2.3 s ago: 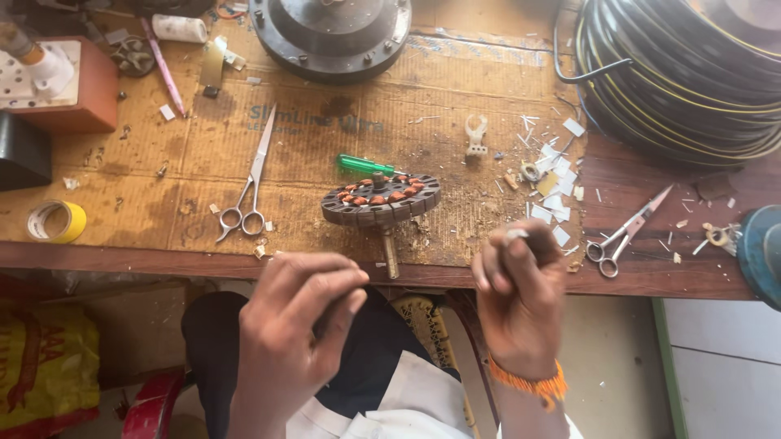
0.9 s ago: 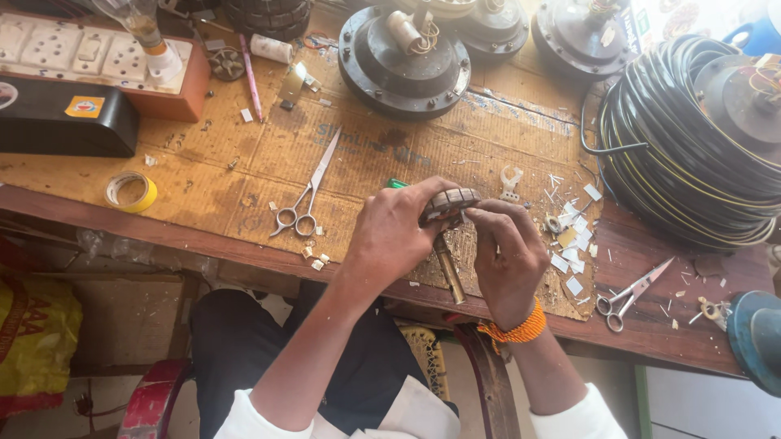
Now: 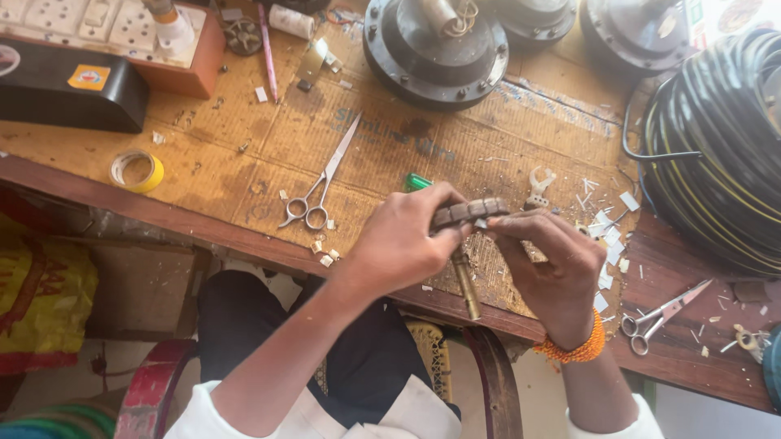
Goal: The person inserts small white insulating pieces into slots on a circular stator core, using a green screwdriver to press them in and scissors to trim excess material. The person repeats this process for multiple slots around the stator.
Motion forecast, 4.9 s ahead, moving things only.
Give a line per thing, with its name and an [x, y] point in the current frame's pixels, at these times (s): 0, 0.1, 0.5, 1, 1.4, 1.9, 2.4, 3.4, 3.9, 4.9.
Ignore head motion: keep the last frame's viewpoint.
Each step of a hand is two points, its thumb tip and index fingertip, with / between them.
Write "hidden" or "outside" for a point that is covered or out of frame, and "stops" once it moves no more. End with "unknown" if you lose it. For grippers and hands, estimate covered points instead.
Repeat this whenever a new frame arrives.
circular stator core with shaft: [461, 213] [464, 213] [466, 207] [448, 210] [441, 251] [449, 268] [449, 277] [450, 259] [463, 231] [440, 231]
green screwdriver: [420, 183] [420, 183] [420, 183] [420, 183] [420, 183] [420, 183] [420, 183] [420, 183] [420, 183] [435, 186]
small white insulating piece: [481, 223] [483, 220] [478, 217] [465, 241] [455, 261] [461, 284] hidden hidden hidden hidden
left hand: [462, 233]/[457, 219] [459, 230]/[459, 208] [468, 229]/[458, 206] [457, 232]/[452, 206] [443, 269]/[452, 232] [462, 293]/[441, 240] [458, 293]/[440, 257] [456, 278]/[438, 252] [454, 249]/[449, 216] [430, 243]/[447, 215]
right hand: [493, 228]/[496, 221] [498, 224]/[496, 216] [498, 223]/[487, 213] [481, 235]/[471, 220] [458, 258]/[483, 221] [464, 284]/[483, 241] [461, 294]/[476, 263] [473, 278]/[478, 250] [506, 259]/[487, 238] [440, 198]/[408, 158]

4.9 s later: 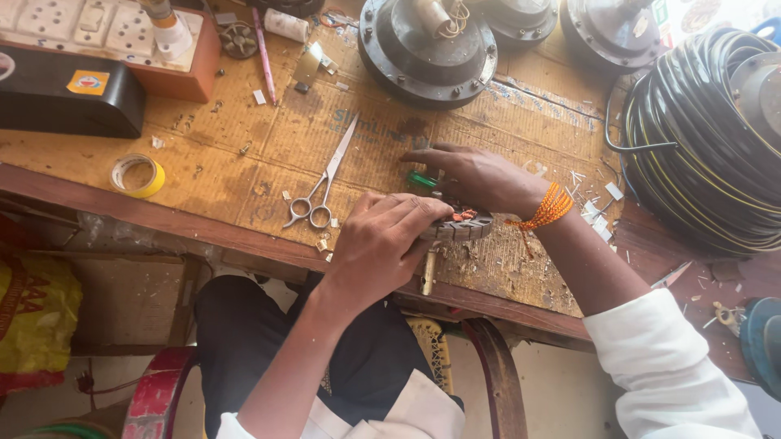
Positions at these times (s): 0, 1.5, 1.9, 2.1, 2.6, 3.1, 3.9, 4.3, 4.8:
green screwdriver: [427, 183] [538, 282] [540, 270] [529, 270] [525, 289] [520, 278] [576, 268] [583, 263] [551, 255]
left hand: [430, 236]/[447, 207] [443, 246]/[445, 207] [444, 251]/[446, 208] [444, 250]/[446, 207] [458, 234]/[459, 205] [448, 237]/[444, 211] [443, 245]/[426, 218] [445, 251]/[430, 223] [455, 246]/[433, 219]
right hand: [435, 193]/[402, 154] [515, 266]/[575, 281] [513, 253]/[574, 263] [496, 250]/[556, 259] [494, 252]/[543, 250] [499, 263]/[541, 273] [564, 265]/[612, 266] [574, 255]/[634, 249] [534, 248]/[589, 229]

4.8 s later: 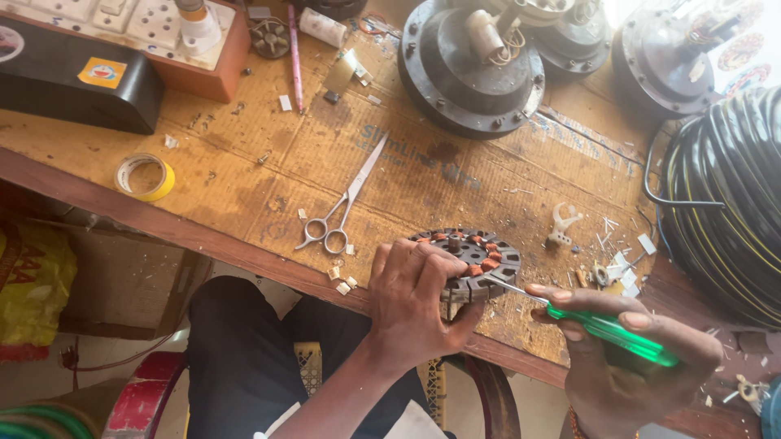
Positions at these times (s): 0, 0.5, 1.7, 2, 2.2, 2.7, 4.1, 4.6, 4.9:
circular stator core with shaft: [460, 261] [459, 258] [462, 251] [468, 252] [466, 251] [466, 252] [471, 260] [478, 248] [481, 245]
green screwdriver: [586, 323] [577, 310] [569, 273] [635, 314] [590, 302] [558, 304] [701, 348] [641, 365] [589, 329]
left hand: [479, 295]/[460, 266] [483, 289]/[462, 265] [476, 288]/[483, 257] [478, 291]/[472, 250] [480, 291]/[471, 250] [484, 288]/[474, 241] [454, 283]/[475, 252] [449, 264]/[483, 231] [481, 262]/[510, 227]
right hand: [570, 316]/[643, 312] [564, 312]/[621, 290] [561, 275]/[618, 257] [628, 304]/[741, 301] [588, 293]/[665, 292] [549, 291]/[603, 289] [698, 344]/[726, 327] [622, 362]/[650, 349] [565, 317]/[592, 312]

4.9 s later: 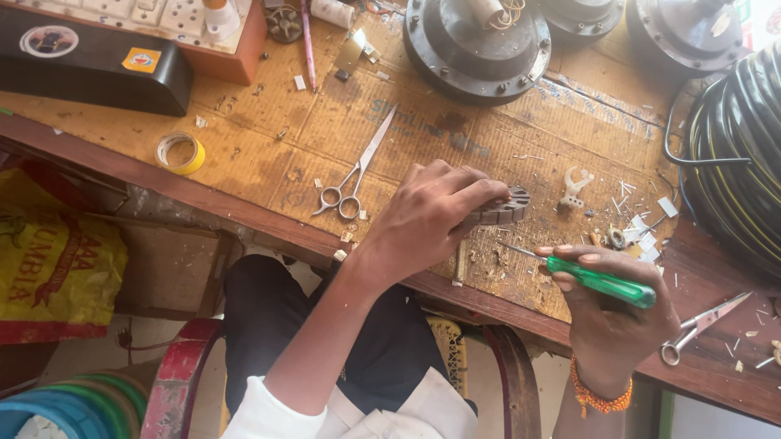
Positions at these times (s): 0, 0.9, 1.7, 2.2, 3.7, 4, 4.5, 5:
circular stator core with shaft: [478, 205] [483, 205] [475, 210] [461, 206] [480, 184] [494, 197] stops
green screwdriver: [582, 276] [556, 281] [577, 254] [558, 289] [540, 185] stops
small white insulating piece: [622, 306] [622, 306] [622, 306] [622, 306] [622, 306] [622, 306] [578, 328] [524, 370]
left hand: [480, 222]/[505, 185] [470, 207]/[510, 191] [466, 225]/[501, 192] [452, 222]/[491, 183] [477, 230]/[487, 147] [441, 217]/[432, 194] [472, 328]/[478, 321] [534, 363]/[539, 357]
right hand: [562, 269]/[586, 262] [518, 256]/[523, 251] [552, 248]/[561, 237] [525, 264]/[542, 250] [605, 220]/[616, 191] [664, 318]/[668, 302] [583, 335]/[596, 321] [598, 360]/[611, 354]

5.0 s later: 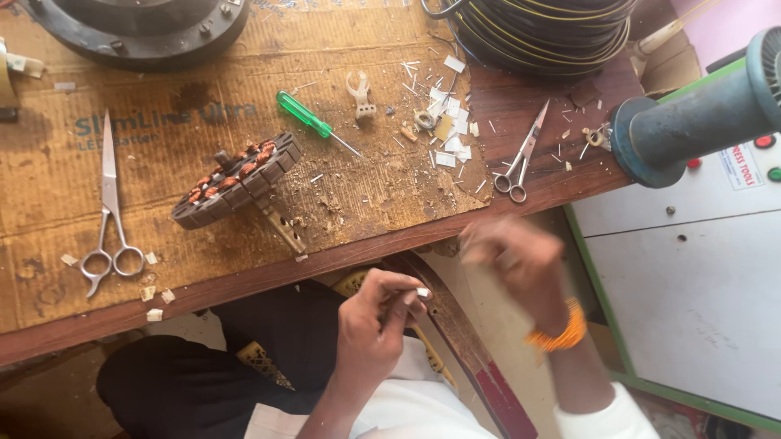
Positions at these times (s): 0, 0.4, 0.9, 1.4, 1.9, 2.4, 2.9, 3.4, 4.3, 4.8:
metal scissors: [526, 149] [519, 165] [497, 274] [439, 275] [495, 257] [549, 150] stops
small white insulating piece: [422, 293] [397, 263] [411, 247] [421, 243] [406, 230] [387, 261] [379, 265] [362, 272] [381, 256] [360, 265]
left hand: [414, 292]/[414, 284] [389, 268]/[394, 255] [406, 245]/[410, 236] [416, 238]/[420, 238] [397, 236]/[403, 219] [378, 261]/[380, 249] [372, 275]/[371, 267] [358, 283]/[358, 277] [372, 267]/[365, 256] [349, 282]/[345, 273]
right hand: [466, 247]/[471, 237] [524, 204]/[531, 193] [481, 311]/[473, 283] [450, 357]/[423, 308] [504, 295]/[493, 256] [465, 214]/[443, 195] [386, 274]/[387, 263] [379, 290]/[378, 270] [384, 267]/[383, 246] [368, 258]/[370, 240]

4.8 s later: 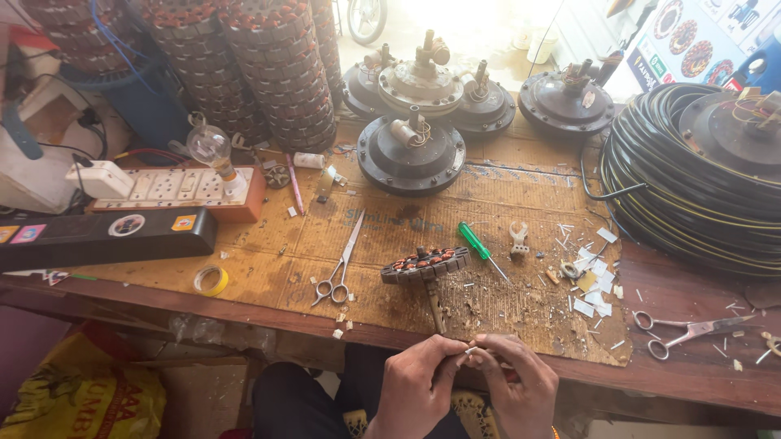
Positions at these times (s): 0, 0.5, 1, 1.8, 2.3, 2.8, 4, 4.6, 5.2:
circular stator core with shaft: [425, 266] [425, 266] [425, 266] [425, 266] [425, 266] [425, 266] [434, 269] [436, 278] [431, 281]
small white insulating piece: [471, 351] [463, 403] [446, 389] [444, 369] [432, 378] [430, 390] [555, 357] [467, 277] [451, 287]
left hand: [460, 355]/[459, 346] [457, 400]/[455, 396] [440, 384]/[436, 387] [440, 367]/[431, 363] [434, 385]/[424, 367] [426, 393]/[419, 388] [434, 280]/[440, 250] [434, 291]/[431, 260] [434, 297]/[439, 258]
right hand: [480, 353]/[485, 338] [476, 424]/[474, 410] [451, 396]/[453, 383] [448, 369]/[452, 360] [441, 375]/[440, 370] [435, 388]/[435, 387] [562, 361]/[561, 351] [474, 277]/[478, 267] [470, 287]/[456, 282]

